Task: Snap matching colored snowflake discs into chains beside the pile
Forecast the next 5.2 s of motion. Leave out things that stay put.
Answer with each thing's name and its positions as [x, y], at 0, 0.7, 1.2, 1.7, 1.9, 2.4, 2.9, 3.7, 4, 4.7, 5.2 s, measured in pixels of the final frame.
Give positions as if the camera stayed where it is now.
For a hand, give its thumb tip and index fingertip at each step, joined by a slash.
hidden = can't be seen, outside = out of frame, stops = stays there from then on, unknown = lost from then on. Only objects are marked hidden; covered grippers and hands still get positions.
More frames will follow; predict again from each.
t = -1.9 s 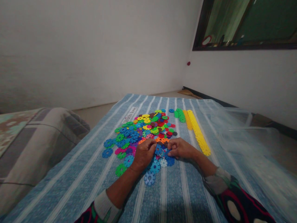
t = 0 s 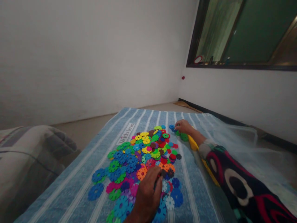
blue snowflake disc: [177, 198] [177, 198] [177, 198] [177, 198] [177, 198] [177, 198] [177, 198] [177, 198] [177, 198] [178, 193] [179, 186]
left hand: [160, 177]/[164, 170] [160, 181]/[165, 175] [160, 181]/[166, 176] [160, 181]/[167, 178] [161, 181]/[167, 178] [180, 216]/[183, 198] [173, 198]/[176, 193] [176, 198]/[178, 193] [174, 198]/[177, 193] [167, 187]/[171, 188] [172, 191]/[176, 192]
right hand: [176, 129]/[175, 130] [173, 127]/[173, 128] [174, 128]/[173, 127] [174, 127]/[173, 126] [172, 129]/[171, 127] [178, 167]/[176, 169] [185, 177]/[182, 179] [185, 178]/[183, 180] [185, 181]/[183, 181] [178, 203]/[182, 191] [183, 187]/[184, 195]

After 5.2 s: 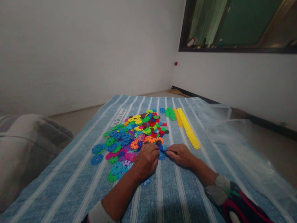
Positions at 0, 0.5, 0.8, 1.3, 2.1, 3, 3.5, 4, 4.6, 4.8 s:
blue snowflake disc: [163, 151] [163, 149] [164, 149] [164, 152] [161, 156] [160, 112] stops
left hand: [158, 155]/[161, 156] [160, 159]/[161, 158] [161, 153]/[162, 155] [160, 152]/[161, 156] [159, 151]/[159, 157] [155, 156]/[158, 161] stops
right hand: [167, 153]/[168, 158] [168, 151]/[169, 157] [168, 151]/[169, 157] [167, 153]/[167, 157] [162, 157]/[162, 157] [161, 114]/[162, 114] [160, 110]/[162, 111] [164, 111]/[164, 111] [162, 114]/[160, 111] [158, 117]/[157, 115]

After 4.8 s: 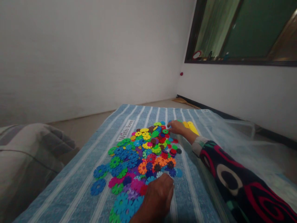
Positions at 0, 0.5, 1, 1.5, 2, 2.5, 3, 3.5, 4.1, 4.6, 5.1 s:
left hand: [171, 185]/[172, 191] [166, 178]/[166, 183] [160, 172]/[161, 174] [159, 171]/[160, 172] [155, 165]/[155, 167] [161, 171]/[161, 171] [156, 169]/[156, 172] [156, 160]/[156, 162] [163, 161]/[160, 162] [163, 163]/[160, 166] [161, 161]/[153, 168]
right hand: [169, 130]/[167, 128] [172, 143]/[168, 142] [170, 141]/[166, 138] [168, 157]/[162, 150] [161, 168]/[154, 165] [170, 171]/[163, 171] [178, 169]/[173, 169] stops

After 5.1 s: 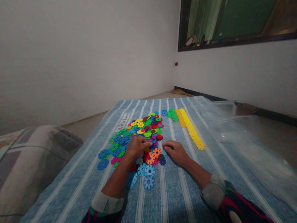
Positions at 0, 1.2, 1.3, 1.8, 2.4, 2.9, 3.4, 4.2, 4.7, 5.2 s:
small green snowflake disc: [151, 142] [162, 149] [162, 149] [162, 148] [164, 144] [166, 140] [167, 141] [165, 124] [169, 115] [170, 115]
small green snowflake disc: hidden [160, 133] [160, 133] [160, 133] [161, 133] [161, 132] [166, 140] hidden hidden hidden
left hand: [152, 143]/[144, 149] [138, 137]/[137, 139] [141, 138]/[137, 141] [137, 140]/[138, 139] [159, 131]/[160, 132] [160, 133]/[160, 135] [165, 141]/[165, 142] [162, 125]/[164, 126] [165, 117]/[168, 116] [167, 116]/[170, 115]
right hand: [165, 147]/[161, 148] [163, 149]/[163, 151] [163, 150]/[163, 151] [163, 150]/[164, 151] [165, 145]/[165, 147] [166, 142]/[166, 143] [167, 141]/[167, 140] [168, 138]/[168, 137] [165, 140]/[165, 140] [165, 141]/[165, 141]

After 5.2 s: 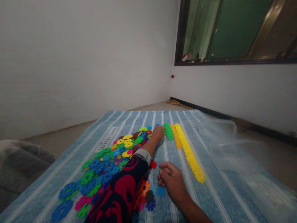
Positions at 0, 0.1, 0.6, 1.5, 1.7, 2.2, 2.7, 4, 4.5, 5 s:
small green snowflake disc: hidden hidden hidden [151, 151] [151, 149] [162, 133] [164, 133] [164, 134] hidden hidden
left hand: [162, 133]/[166, 131] [161, 132]/[165, 131] [150, 146]/[151, 147] [148, 154]/[149, 153] [148, 151]/[147, 150] [160, 134]/[162, 135] [158, 132]/[161, 132] [150, 134]/[151, 136] [169, 137]/[171, 138] unknown

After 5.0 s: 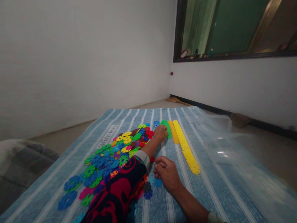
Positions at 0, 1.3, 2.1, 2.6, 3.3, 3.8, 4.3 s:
right hand: [154, 166]/[153, 164] [155, 166]/[154, 165] [156, 169]/[156, 166] [155, 174]/[157, 168] [113, 213]/[114, 194] outside [120, 206]/[124, 212]

